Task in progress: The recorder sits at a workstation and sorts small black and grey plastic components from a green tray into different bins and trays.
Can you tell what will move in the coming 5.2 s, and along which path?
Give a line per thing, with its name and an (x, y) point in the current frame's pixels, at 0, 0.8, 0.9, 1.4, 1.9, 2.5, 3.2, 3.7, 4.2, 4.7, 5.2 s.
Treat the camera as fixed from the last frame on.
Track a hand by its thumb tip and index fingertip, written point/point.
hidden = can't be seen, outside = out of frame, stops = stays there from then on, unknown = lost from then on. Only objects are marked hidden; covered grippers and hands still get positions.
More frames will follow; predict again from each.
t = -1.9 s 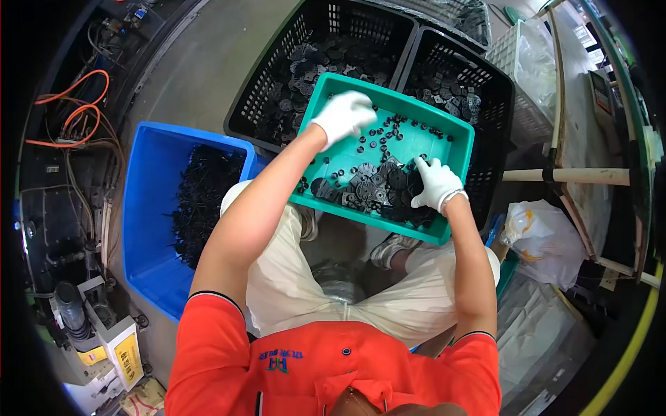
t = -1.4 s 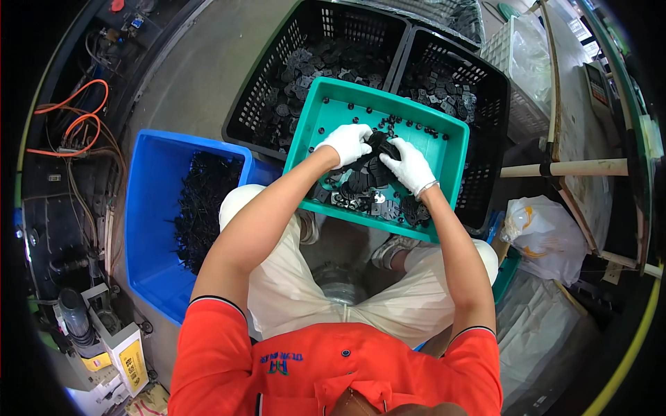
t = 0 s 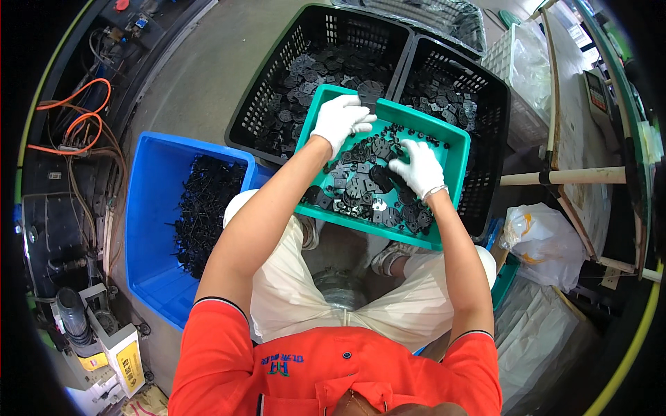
round black plastic plate: (401, 156) (400, 147) (399, 147) (396, 131) (394, 124) hidden hidden hidden hidden hidden hidden
round black plastic plate: hidden hidden hidden hidden hidden (380, 178) (392, 141) (390, 128) hidden hidden hidden
round black plastic plate: hidden hidden hidden hidden hidden hidden hidden hidden hidden (383, 148) (428, 109)
left hand: (366, 109)/(367, 103) (371, 109)/(374, 115) (376, 113)/(378, 124) (387, 137)/(392, 124) (387, 137)/(390, 123) (338, 86)/(327, 75) (383, 131)/(386, 140) (385, 145)/(379, 148) (368, 156)/(369, 135) (362, 161)/(364, 142) (366, 141)/(368, 140)
right hand: (398, 161)/(406, 142) (403, 155)/(401, 154) (403, 154)/(401, 151) (408, 141)/(401, 138) (395, 144)/(393, 139) (379, 182)/(384, 157) (399, 144)/(400, 135) (394, 143)/(392, 141) (414, 141)/(414, 138) (383, 159)/(392, 149) (432, 122)/(425, 118)

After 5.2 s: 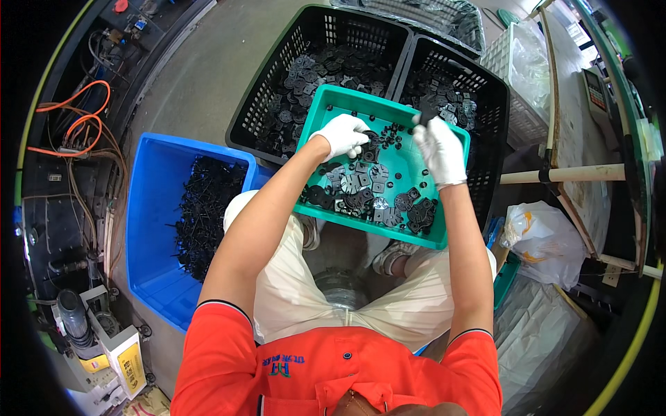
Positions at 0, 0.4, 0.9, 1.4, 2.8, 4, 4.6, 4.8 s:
round black plastic plate: (369, 139) (383, 138) (384, 131) hidden hidden hidden hidden hidden
bunch of black plastic plates: hidden hidden hidden hidden hidden (347, 134) (366, 135) (366, 133)
left hand: (366, 140)/(368, 140) (375, 132)/(384, 127) (374, 124)/(380, 118) (368, 155)/(377, 138) (211, 214)/(208, 206) (348, 143)/(348, 118) (357, 148)/(362, 125) (361, 144)/(363, 124)
right hand: (433, 121)/(425, 117) (395, 142)/(380, 148) (391, 144)/(388, 144) (386, 171)/(394, 155) (372, 171)/(369, 153) (364, 178)/(369, 166) (387, 141)/(383, 139) (386, 141)/(382, 138)

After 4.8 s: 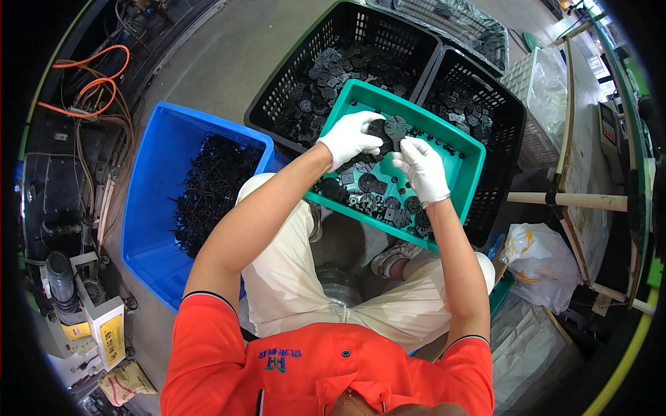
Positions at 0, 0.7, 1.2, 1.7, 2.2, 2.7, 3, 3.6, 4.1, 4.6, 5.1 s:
bunch of black plastic plates: (387, 132) (375, 118) hidden hidden hidden hidden hidden hidden hidden hidden hidden
round black plastic plate: hidden hidden hidden hidden (388, 149) (392, 141) (403, 134) (396, 92) hidden hidden hidden
round black plastic plate: hidden hidden hidden hidden hidden hidden hidden hidden (388, 135) (397, 125) hidden
left hand: (382, 143)/(385, 123) (376, 124)/(376, 106) (344, 191)/(366, 149) (371, 179)/(377, 148) (376, 153)/(385, 139) (388, 125)/(392, 117) (391, 127)/(394, 120) (387, 101)/(387, 100) (384, 114)/(389, 111) (391, 125)/(397, 120) (363, 81)/(366, 80)
right hand: (406, 143)/(401, 140) (404, 168)/(409, 157) (434, 219)/(430, 186) (403, 188)/(414, 161) (402, 167)/(397, 143) (405, 140)/(398, 140) (412, 138)/(410, 133) (390, 169)/(389, 150) (399, 147)/(393, 143) (408, 139)/(398, 137) (362, 174)/(365, 151)

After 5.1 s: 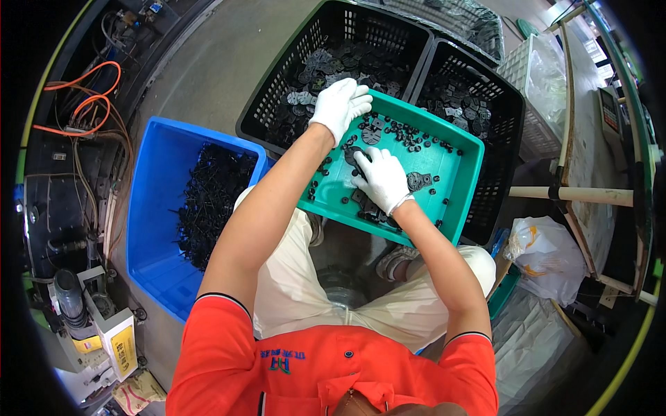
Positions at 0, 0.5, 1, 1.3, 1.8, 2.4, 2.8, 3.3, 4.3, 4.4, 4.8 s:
round black plastic plate: (356, 158) (383, 136) hidden hidden hidden hidden hidden hidden hidden hidden hidden
round black plastic plate: hidden hidden hidden (375, 148) (387, 148) (432, 110) hidden hidden hidden hidden hidden
round black plastic plate: hidden hidden hidden hidden hidden hidden hidden hidden (415, 182) (410, 181) (405, 147)
left hand: (352, 82)/(356, 81) (380, 125)/(378, 131) (354, 85)/(357, 83) (373, 122)/(372, 118) (373, 146)/(374, 136) (379, 136)/(382, 127) (376, 181)/(380, 166) (379, 156)/(382, 149) (243, 153)/(249, 151) (227, 172)/(228, 165) (342, 131)/(348, 121)
right hand: (358, 177)/(359, 154) (381, 149)/(391, 135) (385, 149)/(375, 130) (387, 152)/(386, 144) (394, 156)/(398, 142) (432, 128)/(434, 121) (391, 184)/(397, 164) (393, 163)/(395, 161) (424, 190)/(425, 169) (420, 188)/(423, 171) (412, 160)/(403, 162)

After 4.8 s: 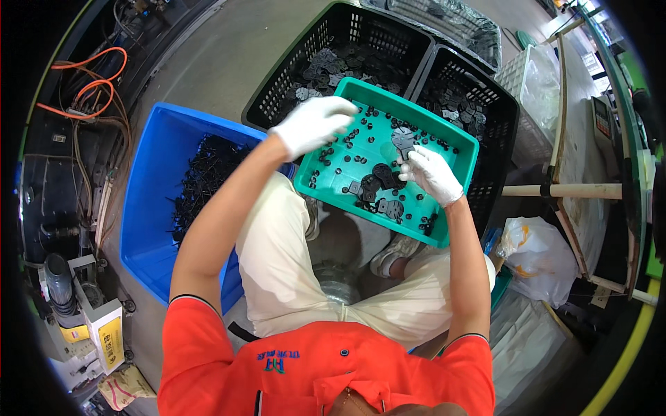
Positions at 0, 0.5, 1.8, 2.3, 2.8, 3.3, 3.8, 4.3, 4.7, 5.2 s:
round black plastic plate: (404, 141) (398, 127) hidden hidden hidden hidden hidden hidden hidden hidden
round black plastic plate: hidden hidden (385, 146) (399, 127) hidden hidden hidden hidden hidden hidden
round black plastic plate: hidden hidden hidden (393, 163) (393, 163) (395, 157) (397, 126) hidden hidden hidden
round black plastic plate: hidden hidden (365, 183) (365, 183) (365, 183) (365, 183) (365, 183) (365, 184) (382, 156) (391, 134)
left hand: (346, 121)/(352, 113) (395, 136)/(398, 127) (391, 137)/(394, 133) (388, 123)/(393, 116) (388, 125)/(389, 121) (386, 152)/(387, 146) (395, 141)/(397, 137) (345, 75)/(352, 78) (380, 131)/(376, 129) (383, 126)/(390, 118)
right hand: (410, 154)/(401, 156) (407, 141)/(400, 146) (395, 154)/(402, 144) (409, 138)/(407, 136) (445, 126)/(437, 124) (400, 168)/(406, 154) (408, 140)/(406, 136) (365, 203)/(367, 173) (382, 171)/(389, 146) (388, 151)/(399, 134)

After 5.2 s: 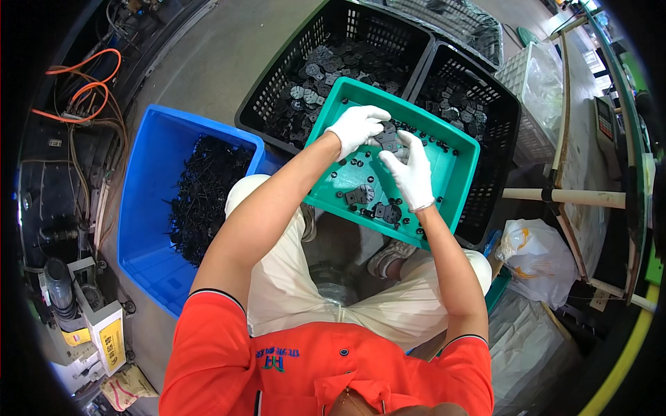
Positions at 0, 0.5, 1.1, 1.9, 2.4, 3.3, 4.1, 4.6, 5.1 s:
round black plastic plate: (360, 194) (360, 194) (360, 193) (402, 136) hidden hidden hidden hidden hidden
round black plastic plate: (388, 212) (388, 212) (388, 212) (388, 212) (384, 208) (399, 135) hidden hidden hidden
left hand: (381, 128)/(389, 119) (381, 116)/(385, 117) (348, 96)/(362, 87) (393, 138)/(398, 133) (392, 132)/(393, 131) (387, 127)/(392, 125) (359, 91)/(361, 86) (358, 87)/(360, 80) (343, 76)/(346, 67)
right hand: (386, 155)/(398, 137) (397, 146)/(395, 144) (368, 199)/(365, 182) (405, 144)/(402, 146) (387, 212)/(387, 197) (403, 151)/(400, 147) (468, 135)/(460, 130) (417, 195)/(416, 193) (403, 228)/(402, 226)

